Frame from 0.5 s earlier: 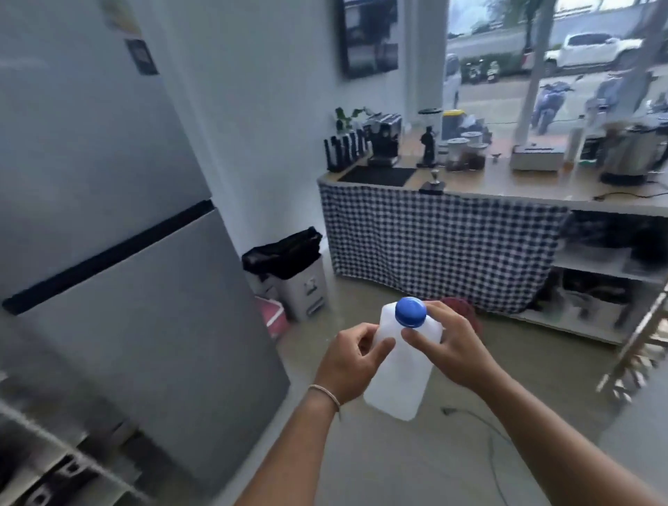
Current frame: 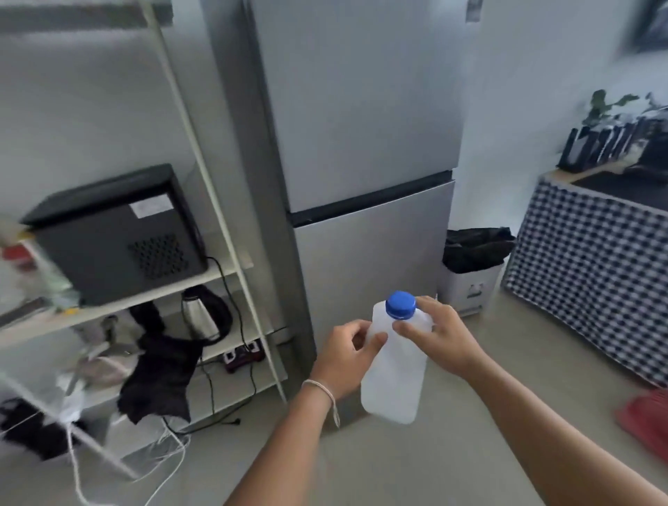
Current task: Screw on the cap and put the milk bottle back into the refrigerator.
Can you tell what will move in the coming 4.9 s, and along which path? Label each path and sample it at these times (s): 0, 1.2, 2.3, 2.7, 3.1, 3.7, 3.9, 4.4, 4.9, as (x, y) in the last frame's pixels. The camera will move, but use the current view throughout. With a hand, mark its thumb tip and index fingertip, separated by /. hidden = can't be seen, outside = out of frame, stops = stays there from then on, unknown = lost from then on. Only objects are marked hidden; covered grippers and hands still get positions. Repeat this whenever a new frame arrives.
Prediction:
white plastic milk bottle with blue cap: (396, 362) (274, 263) (317, 278) (373, 317) (433, 336) (430, 357) (431, 364) (458, 381) (474, 392)
grey lower refrigerator door: (374, 282) (375, 271) (414, 308) (465, 304) (487, 297) (507, 316) stops
left hand: (387, 331)/(383, 334) (259, 250)/(259, 257) (310, 264)/(307, 271) (368, 308)/(361, 314) (425, 334)/(421, 339) (422, 355)/(422, 353) (425, 362)/(423, 357) (445, 378)/(452, 367) (460, 392)/(464, 387)
right hand: (395, 324)/(391, 309) (299, 209)/(314, 228) (396, 236)/(405, 225) (515, 250)/(512, 241) (592, 246)/(588, 234) (431, 369)/(457, 357) (431, 375)/(456, 367) (448, 399)/(480, 394) (467, 409)/(494, 402)

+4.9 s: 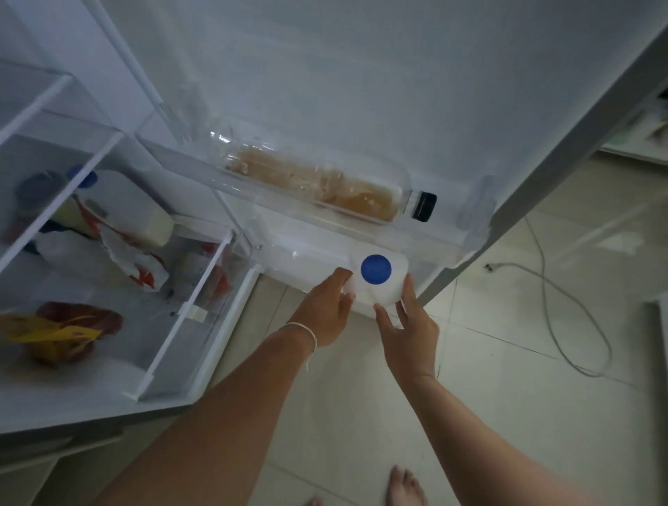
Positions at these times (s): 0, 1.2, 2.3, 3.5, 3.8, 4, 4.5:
white plastic milk bottle with blue cap: (375, 280) (359, 301) (359, 301) hidden hidden hidden hidden
grey lower refrigerator door: (365, 104) (365, 104) (342, 99) outside outside outside outside
left hand: (353, 293)/(353, 277) (332, 305)/(326, 275) unknown
right hand: (375, 310)/(407, 272) (366, 304)/(388, 293) unknown

